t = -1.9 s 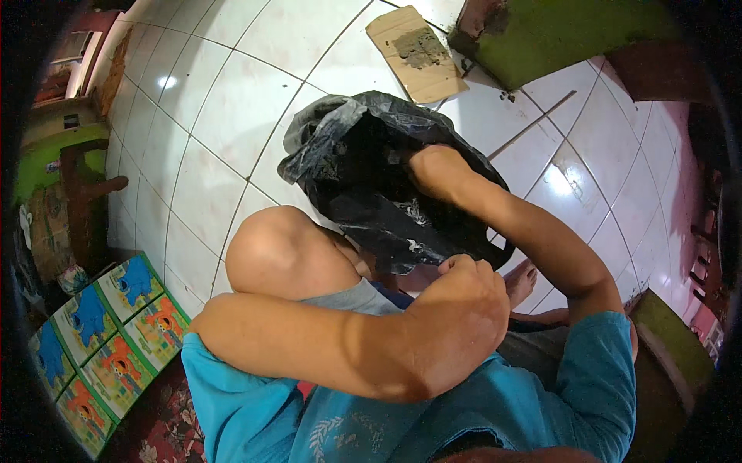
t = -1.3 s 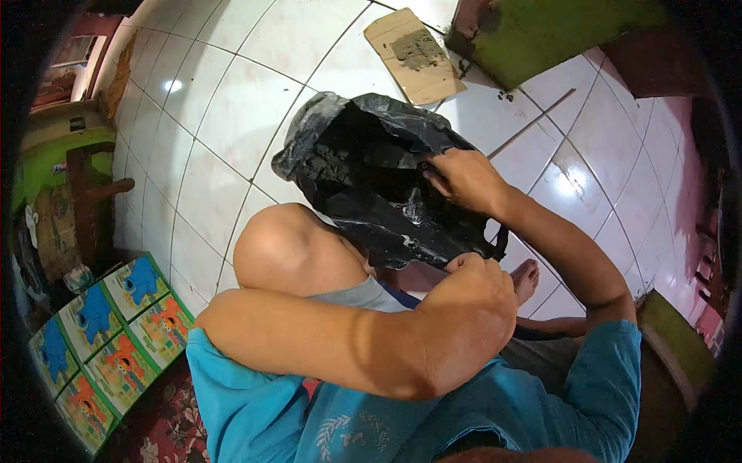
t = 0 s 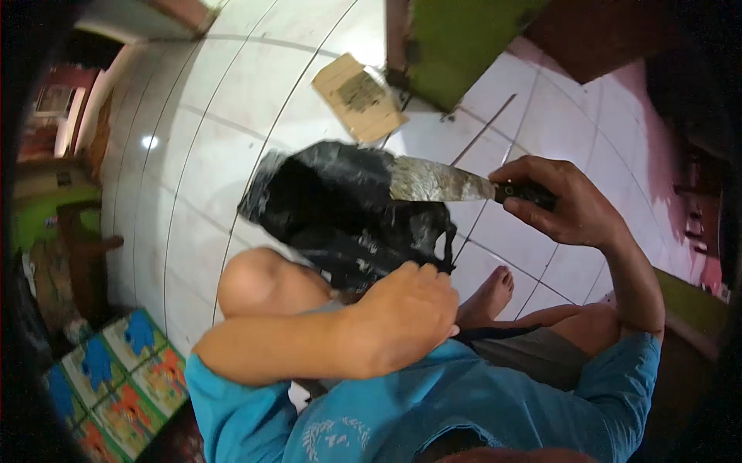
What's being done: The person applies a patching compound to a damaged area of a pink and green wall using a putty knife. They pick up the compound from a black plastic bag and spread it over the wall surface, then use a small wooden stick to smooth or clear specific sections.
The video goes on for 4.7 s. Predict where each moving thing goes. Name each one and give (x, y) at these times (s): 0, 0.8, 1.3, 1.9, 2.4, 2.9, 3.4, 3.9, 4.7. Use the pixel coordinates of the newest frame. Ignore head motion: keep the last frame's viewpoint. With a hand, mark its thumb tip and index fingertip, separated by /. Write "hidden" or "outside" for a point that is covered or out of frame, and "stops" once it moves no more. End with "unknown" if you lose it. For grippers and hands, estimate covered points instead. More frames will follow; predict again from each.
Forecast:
black plastic bag: (345, 214) (333, 222) (329, 223) (364, 207) (372, 203) (373, 198) stops
putty knife with black handle: (470, 185) (392, 193) (363, 196) (542, 95) (554, 70) (549, 64) (552, 59) (550, 54) (557, 44)
left hand: (450, 334)/(432, 310) (438, 329)/(426, 310) (434, 326)/(421, 307) (445, 328)/(426, 303) (449, 314)/(426, 290) (445, 307)/(421, 285) stops
right hand: (504, 207)/(493, 179) (387, 196)/(388, 195) (389, 204)/(392, 191) (568, 135)/(558, 112) (582, 98)/(569, 91) (580, 89)/(567, 88) (582, 83)/(569, 86) (581, 82)/(570, 83) (592, 77)/(581, 72)

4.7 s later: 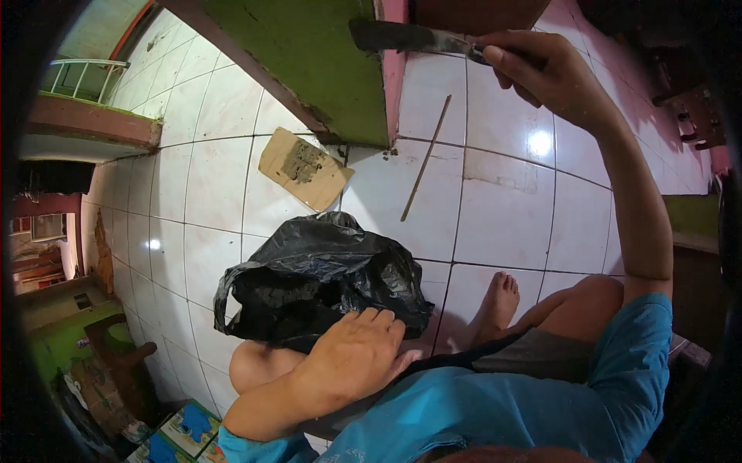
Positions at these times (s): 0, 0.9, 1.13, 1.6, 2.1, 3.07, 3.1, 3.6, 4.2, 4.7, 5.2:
putty knife with black handle: (436, 42) (449, 41) (452, 33) (443, 36) (444, 39) (459, 37) (465, 34) (450, 86) (388, 89) (382, 89) (405, 120)
left hand: (417, 356)/(391, 338) (416, 355)/(390, 339) (416, 356)/(390, 338) (416, 358)/(392, 340) (416, 358)/(391, 339) (415, 358)/(391, 338) (416, 358)/(392, 338) (412, 358)/(387, 339) (409, 360)/(385, 335) (409, 360)/(385, 334) (299, 320)/(270, 285)
right hand: (488, 58)/(479, 56) (507, 61)/(492, 51) (513, 53)/(494, 40) (500, 45)/(491, 44) (498, 48)/(498, 54) (509, 56)/(497, 50) (517, 60)/(501, 51) (463, 130)/(464, 106) (389, 127)/(395, 109) (385, 130)/(390, 113) (417, 162)/(411, 140)

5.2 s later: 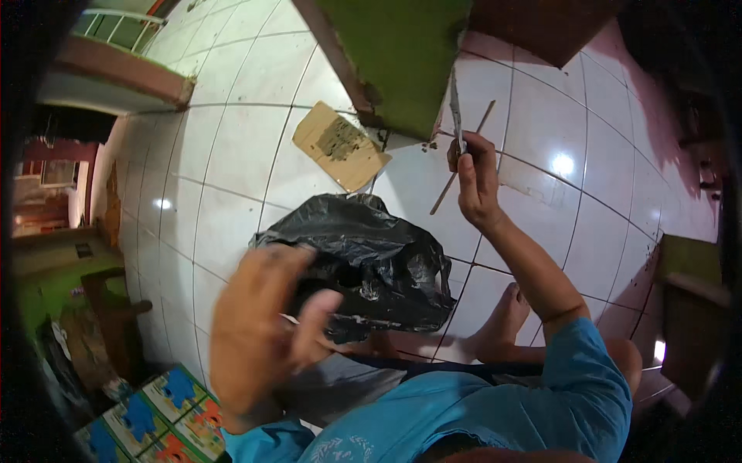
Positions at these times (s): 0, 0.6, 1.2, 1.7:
black plastic bag: (357, 264) (343, 263) (348, 269) (309, 242)
putty knife with black handle: (456, 113) (532, 177) (520, 171) (637, 263)
left hand: (329, 299)/(305, 257) (256, 277)/(249, 282) (259, 213)/(252, 213) (212, 236)/(221, 238)
right hand: (462, 157)/(459, 134) (545, 219)/(547, 199) (525, 211)/(530, 205) (614, 320)/(619, 310)

